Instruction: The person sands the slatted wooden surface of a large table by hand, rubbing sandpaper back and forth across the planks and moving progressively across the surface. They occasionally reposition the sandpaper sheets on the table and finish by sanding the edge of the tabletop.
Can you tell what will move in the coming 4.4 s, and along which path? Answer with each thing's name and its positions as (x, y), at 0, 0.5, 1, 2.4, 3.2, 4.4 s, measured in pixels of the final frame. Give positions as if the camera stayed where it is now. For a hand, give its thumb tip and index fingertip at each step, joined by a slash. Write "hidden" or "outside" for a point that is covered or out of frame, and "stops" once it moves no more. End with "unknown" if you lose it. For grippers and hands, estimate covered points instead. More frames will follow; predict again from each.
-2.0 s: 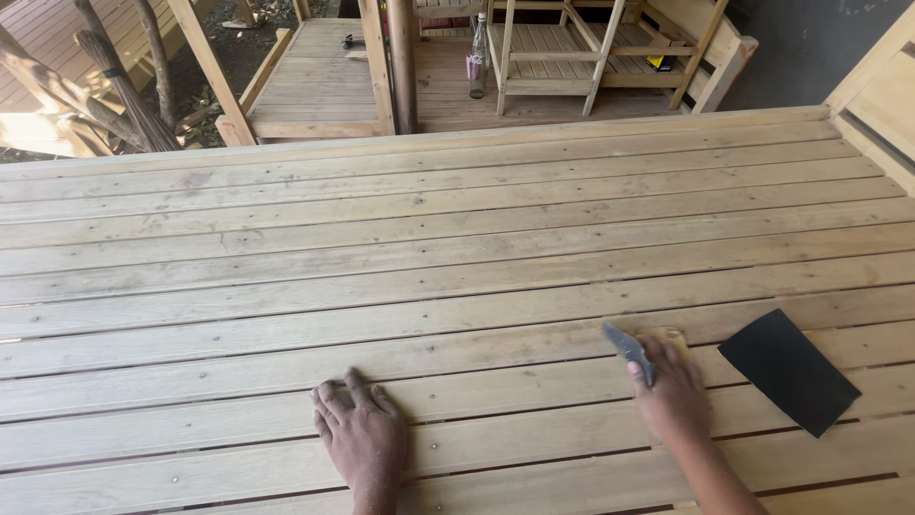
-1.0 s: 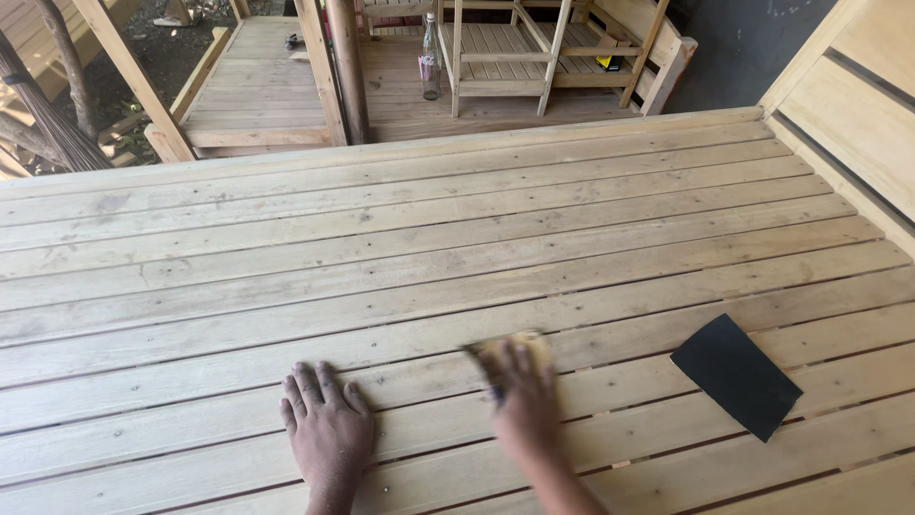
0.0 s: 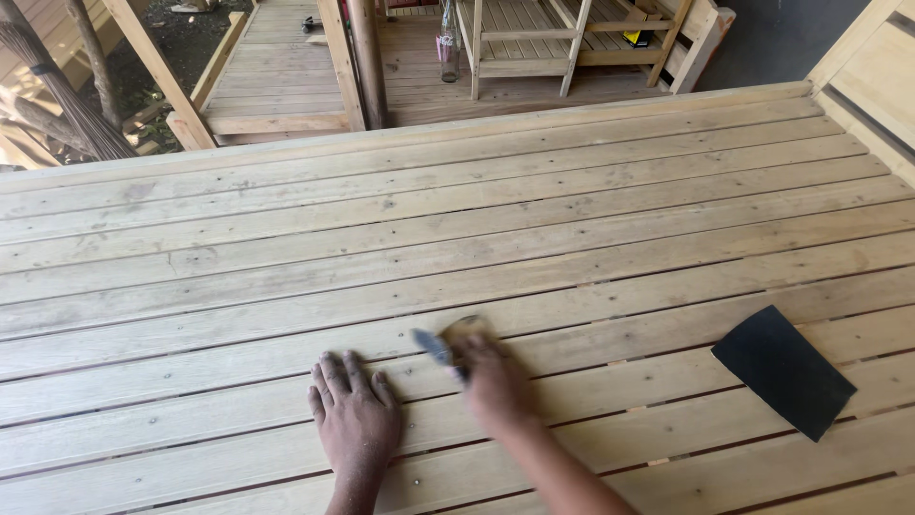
worn tan-backed sandpaper sheet: (457, 348) (459, 347) (612, 315) (635, 298) (553, 300) (525, 308)
left hand: (377, 375)/(342, 353) (376, 376)/(341, 356) (368, 374)/(337, 353) (371, 347)/(355, 321) stops
right hand: (463, 357)/(460, 342) (456, 363)/(463, 337) (617, 334)/(617, 316) (613, 312)/(618, 299) (531, 316)/(530, 295) (512, 316)/(511, 303)

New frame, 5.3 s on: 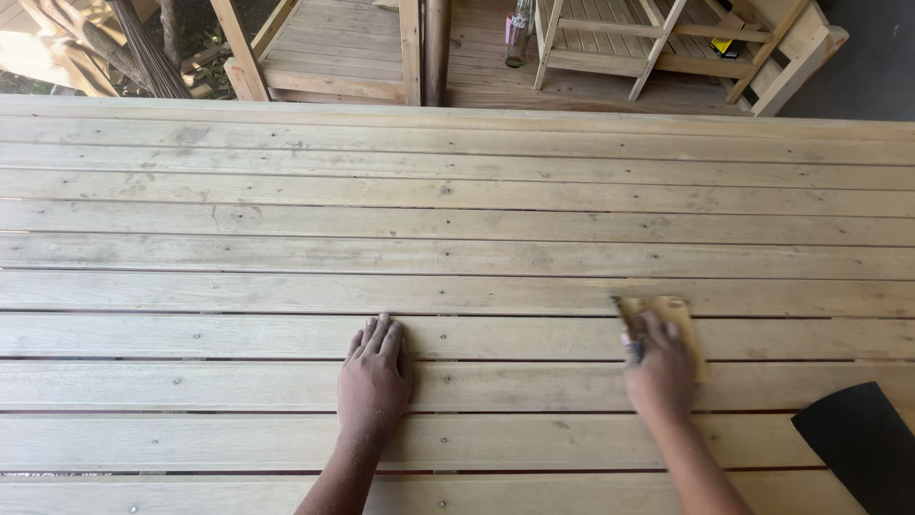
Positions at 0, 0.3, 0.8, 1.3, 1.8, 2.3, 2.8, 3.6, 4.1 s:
worn tan-backed sandpaper sheet: (658, 333) (457, 320) (572, 321) (453, 323) (658, 320) (660, 283) (604, 283) (687, 288) (453, 281)
left hand: (399, 340)/(393, 320) (330, 346)/(317, 334) (351, 340)/(348, 331) (375, 344)/(361, 329) (372, 334)/(360, 328) (371, 337)/(357, 329) (371, 334)/(357, 329) (376, 335)/(362, 327) (381, 346)/(369, 332)
right hand: (627, 332)/(636, 319) (437, 362)/(428, 317) (567, 343)/(567, 310) (435, 352)/(426, 320) (656, 334)/(661, 314) (633, 280)/(643, 269) (594, 286)/(602, 273) (666, 284)/(674, 277) (429, 291)/(434, 268)

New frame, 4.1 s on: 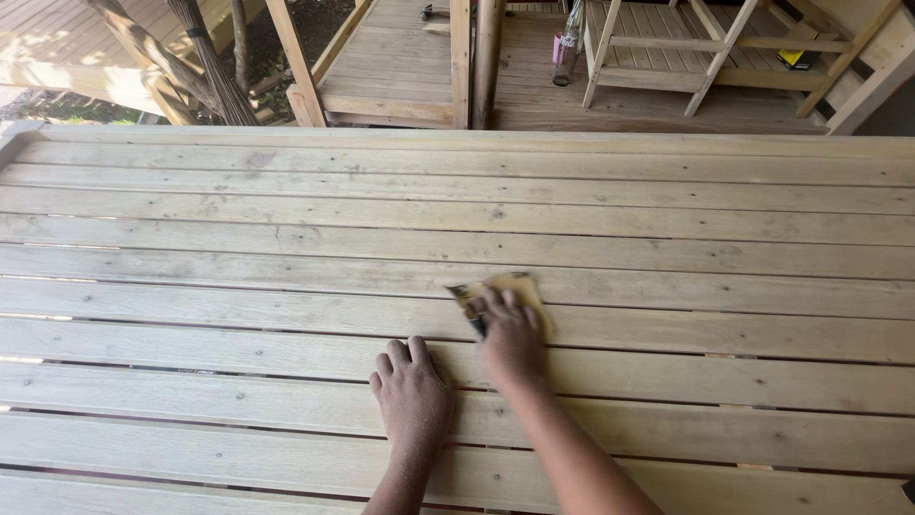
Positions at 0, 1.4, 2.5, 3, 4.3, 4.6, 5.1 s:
worn tan-backed sandpaper sheet: (502, 305) (444, 288) (496, 297) (384, 292) (561, 296) (411, 289) (652, 292)
left hand: (429, 368)/(417, 353) (459, 310)/(461, 298) (515, 312)/(514, 294) (401, 312)/(401, 305) (580, 326)/(571, 308) (441, 319)/(438, 293) (677, 322)/(666, 303)
right hand: (477, 314)/(483, 291) (550, 374)/(564, 333) (545, 373)/(562, 327) (544, 374)/(561, 326) (689, 393)/(710, 351) (741, 423)/(776, 382) (734, 422)/(769, 379)

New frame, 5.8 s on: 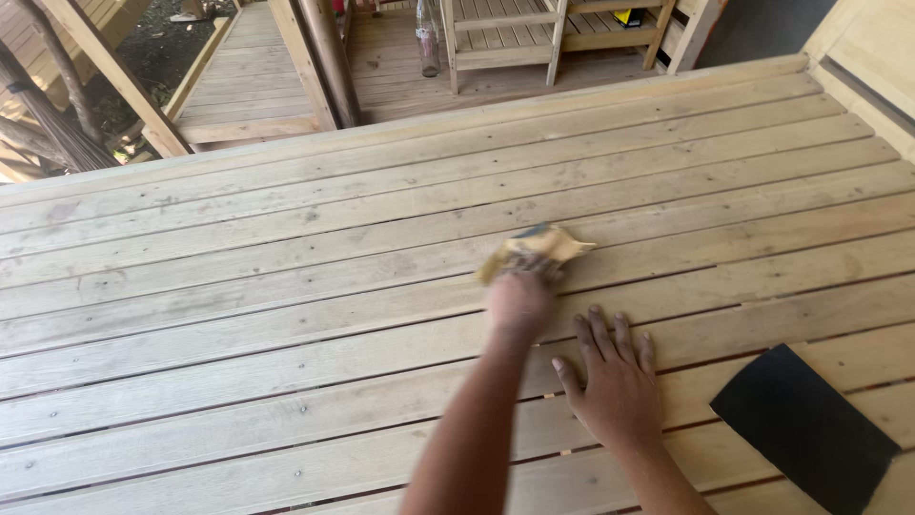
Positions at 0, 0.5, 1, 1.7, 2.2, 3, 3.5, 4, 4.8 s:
worn tan-backed sandpaper sheet: (533, 255) (358, 290) (498, 302) (520, 248) (525, 256) (531, 274) (410, 296) (172, 361) (363, 303)
left hand: (550, 278)/(528, 291) (379, 300)/(366, 286) (515, 336)/(519, 312) (543, 272)/(544, 253) (546, 283)/(548, 260) (548, 311)/(547, 285) (434, 325)/(429, 288) (210, 360)/(190, 336) (371, 320)/(376, 297)
right hand: (558, 362)/(582, 317) (555, 358)/(583, 315) (558, 361)/(582, 316) (556, 361)/(581, 318) (555, 358)/(579, 316) (564, 359)/(584, 315) (566, 359)/(589, 314) (572, 358)/(593, 315) (582, 357)/(600, 313)

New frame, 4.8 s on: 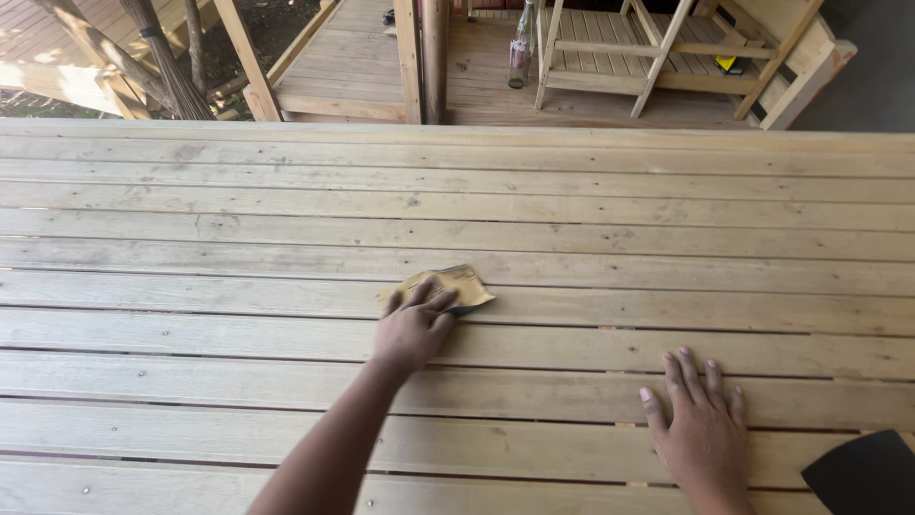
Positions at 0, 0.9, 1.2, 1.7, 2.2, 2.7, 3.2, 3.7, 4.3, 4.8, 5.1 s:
worn tan-backed sandpaper sheet: (439, 293) (411, 282) (429, 312) (458, 293) (487, 282) (526, 288) (458, 299) (531, 290) (322, 287) (423, 319) (413, 318)
left hand: (446, 311)/(450, 291) (433, 302)/(434, 280) (449, 338)/(452, 315) (479, 319)/(480, 298) (508, 306)/(509, 285) (551, 315)/(550, 290) (468, 326)/(469, 298) (556, 314)/(555, 296) (356, 292)/(351, 270) (436, 342)/(430, 326) (439, 338)/(435, 318)
right hand: (647, 394)/(673, 354) (609, 380)/(648, 344) (583, 381)/(624, 342) (582, 381)/(623, 341) (581, 382)/(621, 342) (578, 381)/(619, 340) (583, 383)/(624, 343) (585, 387)/(629, 347) (586, 382)/(636, 342) (593, 377)/(639, 336) (593, 374)/(635, 334)

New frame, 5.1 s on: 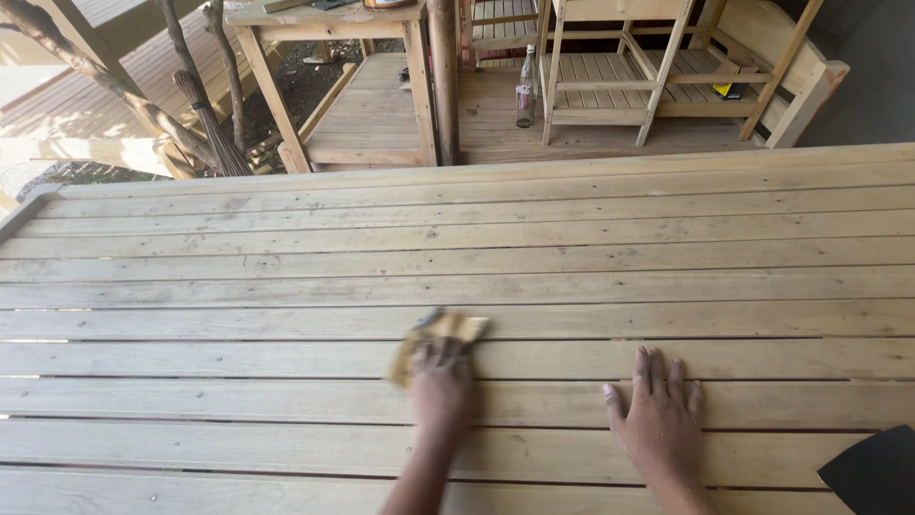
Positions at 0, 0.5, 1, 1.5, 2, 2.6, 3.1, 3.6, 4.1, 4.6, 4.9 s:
worn tan-backed sandpaper sheet: (436, 342) (360, 344) (425, 345) (626, 397) (705, 365) (585, 356) (588, 364) (661, 365) (616, 366) (645, 363) (631, 364)
left hand: (461, 360)/(456, 342) (380, 350)/(371, 343) (456, 349)/(444, 336) (615, 378)/(606, 374) (409, 396)/(397, 374) (411, 397)/(395, 375) stops
right hand: (612, 389)/(649, 348) (620, 388)/(660, 348) (619, 387)/(656, 345) (640, 380)/(620, 372) (652, 369)/(657, 339) (548, 361)/(546, 345) (537, 371)/(532, 341) (608, 361)/(609, 335) (566, 356)/(573, 335) (599, 351)/(603, 331) (582, 354)/(586, 334)

